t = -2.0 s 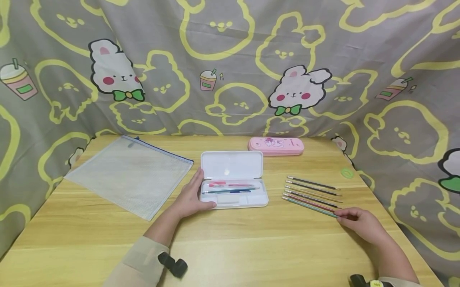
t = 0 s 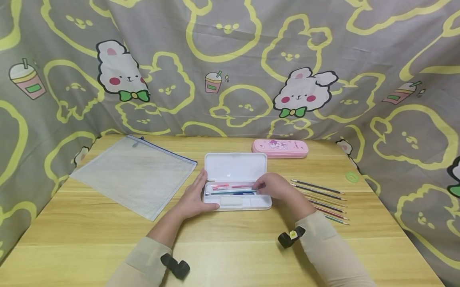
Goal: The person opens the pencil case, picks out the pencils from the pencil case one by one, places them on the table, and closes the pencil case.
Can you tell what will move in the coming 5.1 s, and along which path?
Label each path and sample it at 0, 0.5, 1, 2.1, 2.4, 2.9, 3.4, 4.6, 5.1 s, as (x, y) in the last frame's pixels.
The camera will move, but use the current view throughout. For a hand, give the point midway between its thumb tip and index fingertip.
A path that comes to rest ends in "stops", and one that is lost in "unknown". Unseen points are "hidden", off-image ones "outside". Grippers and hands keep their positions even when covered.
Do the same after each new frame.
green striped pencil: (232, 192) (234, 189) (242, 185) (310, 209) (313, 214) (313, 215) (313, 215) hidden hidden
right hand: (256, 193) (256, 192) (268, 189) (335, 221) (339, 225) (340, 227) (340, 227) (273, 162) (264, 155)

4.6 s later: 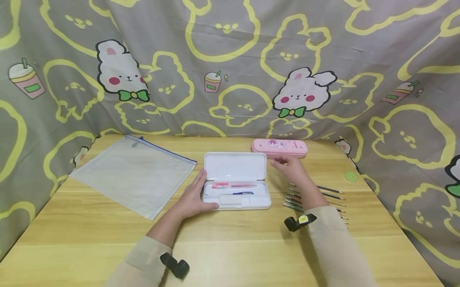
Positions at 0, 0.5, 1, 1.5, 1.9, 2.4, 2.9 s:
white pencil case: (236, 185) (236, 185) (236, 187) (236, 194) (236, 195) (236, 194) hidden
right hand: (273, 161) (264, 155) (268, 164) (270, 188) (268, 194) (263, 193) unknown

